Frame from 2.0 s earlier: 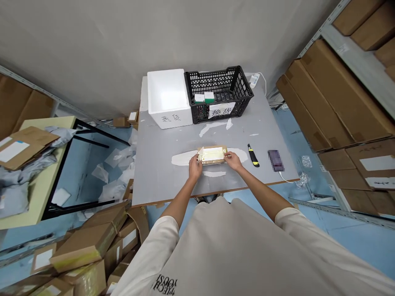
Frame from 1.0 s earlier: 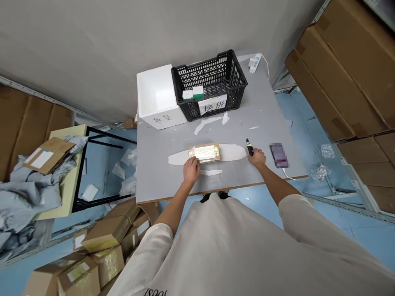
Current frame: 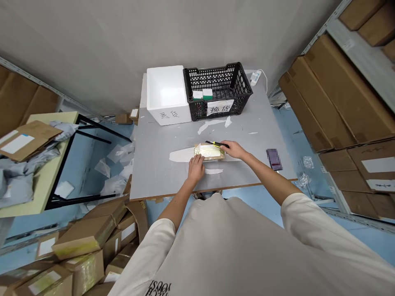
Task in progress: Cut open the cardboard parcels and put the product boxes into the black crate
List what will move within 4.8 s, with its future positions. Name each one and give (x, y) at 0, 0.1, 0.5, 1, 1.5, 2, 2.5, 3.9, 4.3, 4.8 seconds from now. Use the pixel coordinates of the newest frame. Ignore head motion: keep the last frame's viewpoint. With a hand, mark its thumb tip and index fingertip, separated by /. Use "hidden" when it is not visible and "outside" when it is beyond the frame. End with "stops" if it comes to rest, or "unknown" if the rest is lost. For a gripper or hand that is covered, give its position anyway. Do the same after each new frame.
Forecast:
black and yellow utility knife: (219, 144) (214, 148) (207, 150) (206, 150) (205, 149) (205, 150) (210, 149) (241, 147) (240, 149) (238, 150)
left hand: (202, 165)/(204, 157) (200, 165)/(203, 157) (198, 167)/(202, 158) (198, 168)/(202, 159) (198, 168)/(202, 159) (197, 167)/(201, 157) (198, 167)/(202, 156) (202, 163)/(202, 157) (214, 159)/(214, 152) (213, 160)/(214, 152)
right hand: (221, 147)/(219, 146) (217, 150)/(214, 148) (209, 152)/(209, 151) (207, 152)/(207, 151) (207, 152)/(207, 151) (208, 152)/(209, 151) (213, 151)/(213, 150) (243, 149)/(243, 150) (242, 152)/(242, 153) (238, 152)/(239, 154)

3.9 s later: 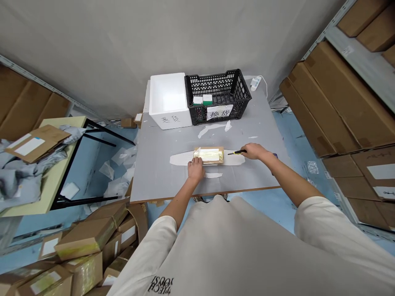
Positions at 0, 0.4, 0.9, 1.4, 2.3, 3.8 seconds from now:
black and yellow utility knife: (239, 151) (238, 153) (236, 154) (233, 152) (235, 154) (234, 158)
left hand: (201, 167)/(201, 160) (213, 163)/(213, 156) (212, 164)/(213, 156) (212, 164)/(214, 156) (214, 159)/(213, 151) (213, 154)/(214, 147)
right hand: (241, 154)/(242, 154) (240, 156)/(241, 157) (237, 157)/(238, 158) (234, 155)/(235, 156) (237, 155)/(237, 158) (236, 161)/(232, 155)

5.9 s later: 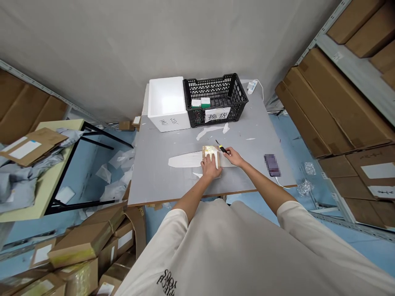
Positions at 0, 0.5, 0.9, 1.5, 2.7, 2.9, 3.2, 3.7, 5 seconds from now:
small taped cardboard parcel: (211, 159) (204, 157) stops
black and yellow utility knife: (224, 150) (221, 158) (226, 157) (228, 155) (224, 154) (227, 158) (228, 163) stops
left hand: (221, 167)/(213, 154) (207, 168)/(211, 155) (211, 166)/(211, 159) (210, 166)/(208, 160) (209, 167)/(209, 161) (209, 167)/(209, 161) (209, 167)/(210, 160) (209, 167)/(210, 160) (206, 158)/(206, 152)
right hand: (224, 154)/(225, 152) (219, 157)/(221, 156) (226, 156)/(225, 159) (227, 159)/(229, 159) (228, 157)/(227, 157) (229, 161)/(230, 162) (225, 164)/(228, 166) (225, 162)/(225, 164) (227, 164)/(225, 159)

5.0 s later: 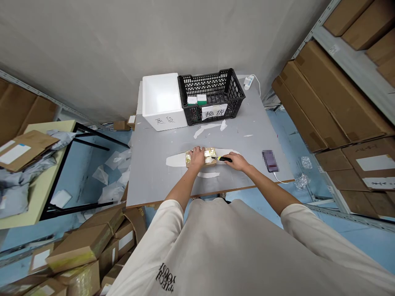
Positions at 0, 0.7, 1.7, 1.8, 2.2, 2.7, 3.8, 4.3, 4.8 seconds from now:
small taped cardboard parcel: (201, 157) (202, 158) (201, 158) (201, 157) (201, 158) (210, 164) (211, 164) (210, 153) (209, 154)
black and yellow utility knife: (225, 159) (225, 158) (227, 151) (229, 150) (220, 154) (224, 150) (228, 151) (228, 146) (214, 151)
left hand: (204, 157)/(204, 150) (205, 157)/(204, 149) (205, 157)/(204, 150) (206, 158)/(204, 150) (196, 170)/(189, 157) (201, 163)/(196, 156) (200, 163)/(196, 158) (199, 164)/(201, 156) (200, 169)/(202, 157)
right hand: (226, 162)/(223, 157) (225, 160)/(223, 155) (229, 154)/(227, 149) (231, 154)/(229, 149) (221, 159)/(219, 154) (223, 155)/(224, 151) (227, 155)/(228, 154) (227, 149)/(227, 146) (214, 152)/(212, 152)

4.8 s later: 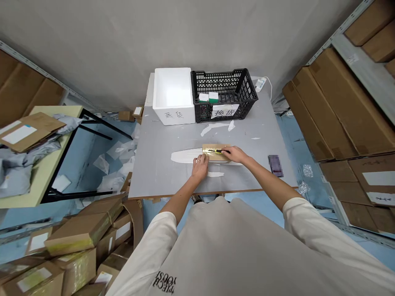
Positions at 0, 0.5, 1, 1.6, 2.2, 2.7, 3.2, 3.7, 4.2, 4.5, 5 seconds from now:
black and yellow utility knife: (222, 150) (217, 152) (216, 153) (216, 153) (241, 152) (243, 151) (246, 150) (236, 149) (241, 151) (246, 161) (244, 159)
left hand: (206, 167)/(209, 156) (205, 168)/(208, 157) (206, 167)/(209, 157) (205, 167)/(209, 157) (206, 166)/(210, 157) (220, 162)/(221, 155) stops
right hand: (222, 152)/(220, 152) (216, 152)/(216, 152) (215, 153)/(215, 152) (216, 153)/(217, 154) (241, 153)/(241, 155) unknown

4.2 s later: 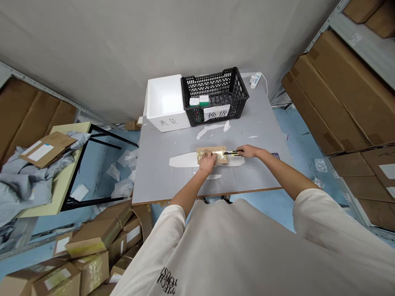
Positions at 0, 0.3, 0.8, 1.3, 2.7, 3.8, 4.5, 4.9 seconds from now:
black and yellow utility knife: (235, 152) (240, 161) (238, 160) (235, 156) (235, 154) (219, 150) (222, 152) (223, 142)
left hand: (214, 163)/(215, 156) (214, 163)/(216, 157) (215, 163)/(215, 156) (212, 155)/(215, 151) (214, 154)/(215, 147) (204, 162)/(206, 158) (214, 159)/(213, 150) (227, 161)/(217, 149)
right hand: (237, 155)/(237, 156) (239, 163)/(239, 165) (239, 162)/(239, 164) (239, 159)/(235, 156) (238, 156)/(235, 151) (221, 154)/(220, 150) (223, 156)/(225, 153) (222, 145)/(224, 143)

